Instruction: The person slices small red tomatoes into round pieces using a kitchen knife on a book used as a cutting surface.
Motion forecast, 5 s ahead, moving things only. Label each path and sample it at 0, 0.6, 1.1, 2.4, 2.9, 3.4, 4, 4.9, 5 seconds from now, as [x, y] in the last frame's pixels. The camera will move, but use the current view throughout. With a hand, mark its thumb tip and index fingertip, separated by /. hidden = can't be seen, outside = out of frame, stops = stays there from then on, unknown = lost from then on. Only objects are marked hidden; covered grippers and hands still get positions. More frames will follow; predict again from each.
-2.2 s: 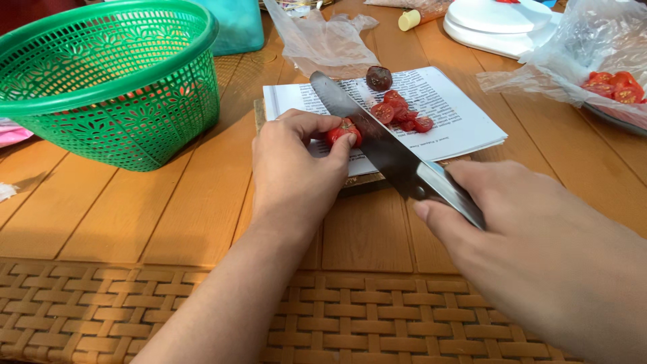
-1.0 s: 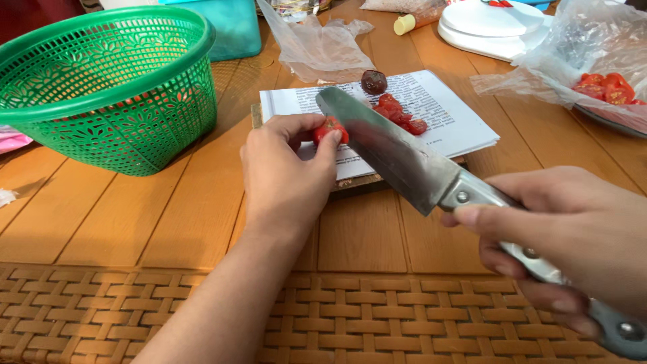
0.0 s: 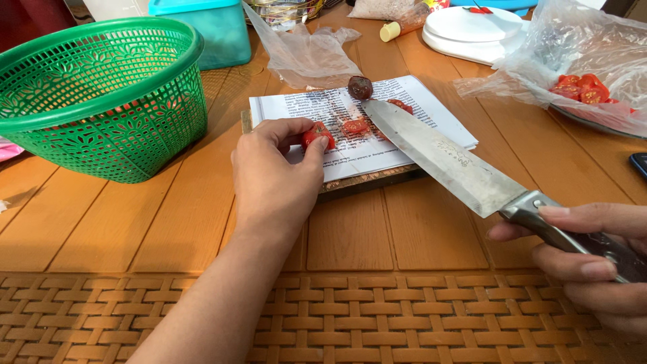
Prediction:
steel kitchen knife: [485, 188] [493, 166] [514, 133] [505, 190] [495, 200] [500, 215] [506, 233] [481, 230] [486, 227]
partly cut small red tomato: [317, 136] [316, 132] [344, 108] [332, 117] [330, 115] [352, 127] [357, 137] [356, 124] [358, 120]
bunch of tomato slices: hidden [395, 136] [395, 136] [395, 136] [395, 136] [395, 136] [391, 142] [380, 137] [383, 133]
left hand: [321, 140]/[310, 129] [319, 135]/[307, 124] [352, 109]/[332, 89] [335, 119]/[318, 97] [334, 121]/[318, 100] [358, 134]/[336, 110] [365, 144]/[349, 122] [361, 132]/[343, 106] [363, 126]/[346, 99]
right hand: [554, 215]/[503, 239] [558, 184]/[501, 209] [582, 163]/[571, 180] [582, 221]/[562, 262] [565, 231]/[564, 269] unknown

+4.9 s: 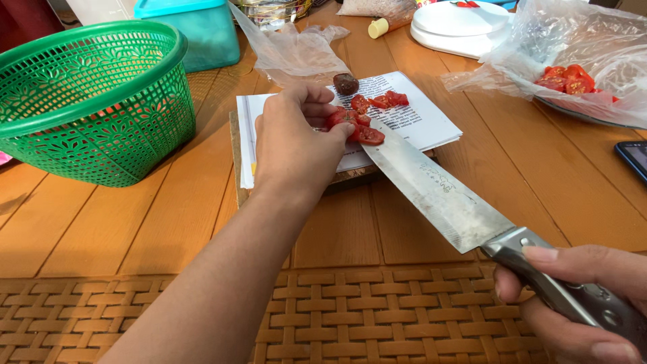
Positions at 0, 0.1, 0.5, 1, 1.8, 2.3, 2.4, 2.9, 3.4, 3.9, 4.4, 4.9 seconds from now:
steel kitchen knife: [470, 220] [474, 218] [557, 183] outside outside outside outside outside outside [504, 177] [494, 185] [480, 190]
partly cut small red tomato: [342, 120] [343, 116] [423, 62] [552, 33] [642, 61] [583, 70] [581, 62] [603, 62] [465, 39] [329, 88] [335, 100] [339, 102]
bunch of tomato slices: [367, 132] [369, 128] [449, 78] [595, 44] hidden hidden hidden hidden hidden hidden hidden hidden
left hand: [347, 128]/[328, 103] [349, 122]/[331, 96] [428, 66]/[411, 36] [558, 36]/[542, 7] outside/[646, 28] [591, 75]/[591, 43] [589, 66]/[587, 35] [612, 64]/[608, 28] [472, 41]/[457, 16] [333, 91]/[316, 66] [336, 102]/[320, 80] [340, 103]/[324, 82]
right hand: [538, 253]/[516, 294] [543, 250]/[517, 293] [638, 223]/[595, 273] outside outside outside outside outside outside [559, 212]/[560, 238] [538, 220]/[540, 247] [528, 222]/[526, 251]

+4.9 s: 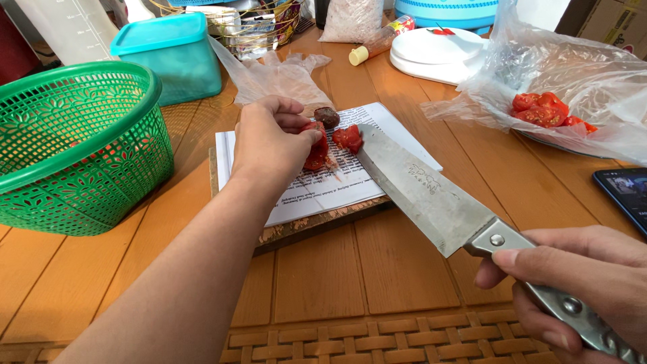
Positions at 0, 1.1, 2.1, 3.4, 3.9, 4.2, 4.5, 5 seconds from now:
steel kitchen knife: [457, 217] [445, 230] [503, 203] outside outside outside [568, 187] [447, 227]
partly cut small red tomato: [314, 133] [321, 135] [370, 83] [632, 88] [561, 91] [532, 77] [414, 68] [265, 151]
bunch of small tomato pieces: [348, 139] [340, 145] [388, 96] hidden hidden hidden hidden hidden
left hand: [316, 135]/[300, 114] [320, 139]/[307, 116] [374, 86]/[356, 59] [642, 90]/[637, 53] [568, 92]/[560, 61] [540, 76]/[526, 47] [419, 71]/[403, 43] [265, 151]/[247, 131]
right hand: [505, 251]/[505, 279] [496, 270]/[487, 296] [580, 249]/[542, 280] outside outside outside outside/[608, 269] [500, 258]/[493, 291]

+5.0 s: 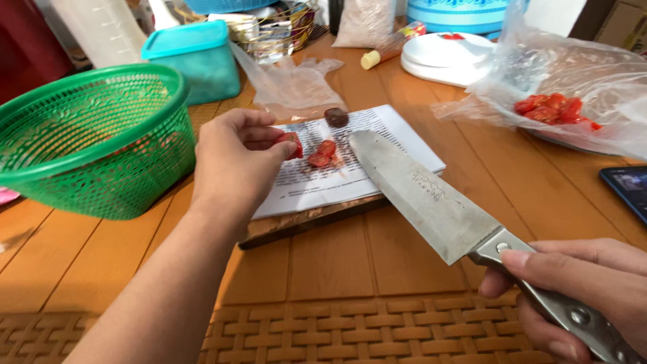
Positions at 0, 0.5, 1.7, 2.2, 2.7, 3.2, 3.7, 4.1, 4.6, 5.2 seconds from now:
steel kitchen knife: [465, 224] [445, 223] [420, 228] [536, 196] outside outside outside [646, 197] [467, 189] [422, 208]
partly cut small red tomato: [290, 146] [297, 156] [308, 139] [415, 81] [574, 63] [627, 87] [584, 89] [491, 79] [323, 132] [292, 147]
pair of round tomato slices: [322, 154] [322, 154] [322, 142] [458, 77] outside hidden hidden hidden hidden hidden
left hand: [291, 145]/[274, 126] [298, 155]/[283, 135] [311, 141]/[294, 120] [418, 83]/[400, 58] [580, 63]/[559, 33] [634, 88]/[629, 58] [590, 90]/[579, 61] [491, 76]/[485, 52] [324, 134]/[311, 114] [296, 151]/[277, 130]
right hand: [519, 255]/[511, 288] [496, 252]/[486, 283] [467, 252]/[455, 291] [617, 239]/[576, 274] outside outside outside outside [510, 226]/[505, 247] [450, 243]/[460, 246]

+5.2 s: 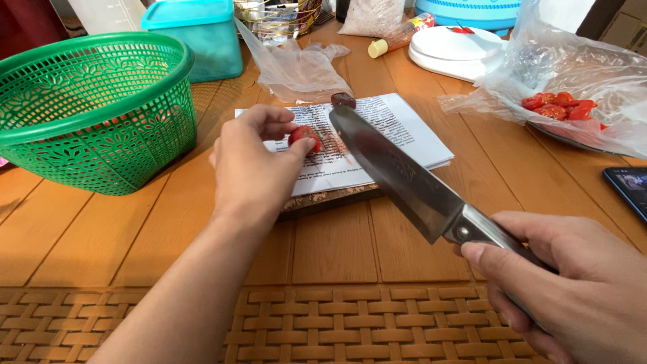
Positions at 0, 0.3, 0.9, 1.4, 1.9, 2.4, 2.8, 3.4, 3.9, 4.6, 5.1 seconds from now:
steel kitchen knife: [437, 207] [452, 206] [428, 219] [424, 228] [464, 233] [450, 245] [422, 255] [532, 198] outside outside outside
partly cut small red tomato: [305, 140] [308, 145] [285, 149] [287, 147] [287, 148] [288, 151] [289, 150] [390, 66] [604, 62] [580, 60] [567, 56]
left hand: [309, 144]/[289, 122] [314, 149]/[292, 127] [289, 152]/[271, 134] [288, 150]/[270, 131] [289, 151]/[270, 130] [289, 156]/[271, 135] [289, 156]/[271, 134] [392, 69]/[376, 40] [608, 64]/[599, 29] [587, 54]/[552, 48] [566, 44]/[542, 58]
right hand: [466, 244]/[475, 248] [484, 242]/[492, 249] [476, 249]/[475, 265] [469, 255]/[472, 275] [515, 265]/[511, 288] [507, 281]/[494, 303] [478, 292]/[466, 311] [613, 259]/[551, 279] outside outside outside

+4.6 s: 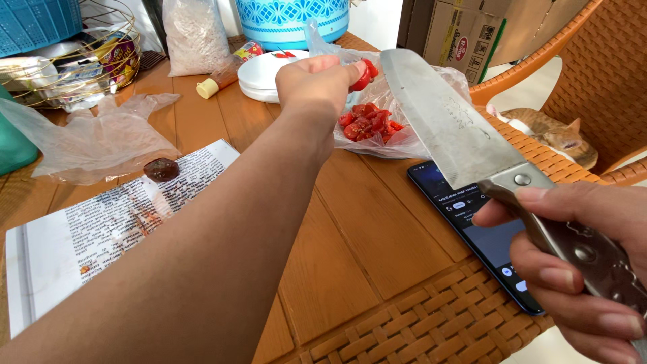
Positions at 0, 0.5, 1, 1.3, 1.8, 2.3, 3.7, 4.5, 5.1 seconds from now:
steel kitchen knife: [485, 157] [478, 152] [473, 151] [466, 153] [480, 142] [361, 173] [243, 222] [219, 221] [189, 220]
partly cut small red tomato: [362, 74] [353, 71] [348, 69] [374, 77] [365, 78] [177, 178] [128, 216] [128, 222] [129, 224]
left hand: [361, 69]/[341, 65] [344, 62]/[338, 74] [340, 63]/[340, 67] [373, 70]/[348, 61] [361, 76]/[339, 54] [180, 179]/[160, 165] [129, 223]/[108, 203] [138, 229]/[126, 227] [139, 231]/[121, 221]
right hand: [539, 193]/[503, 224] [530, 188]/[497, 220] [518, 185]/[492, 216] [516, 186]/[501, 217] [525, 178]/[493, 208] [395, 207]/[394, 222] [271, 242]/[292, 252] [248, 242]/[278, 253] [222, 239]/[259, 258]

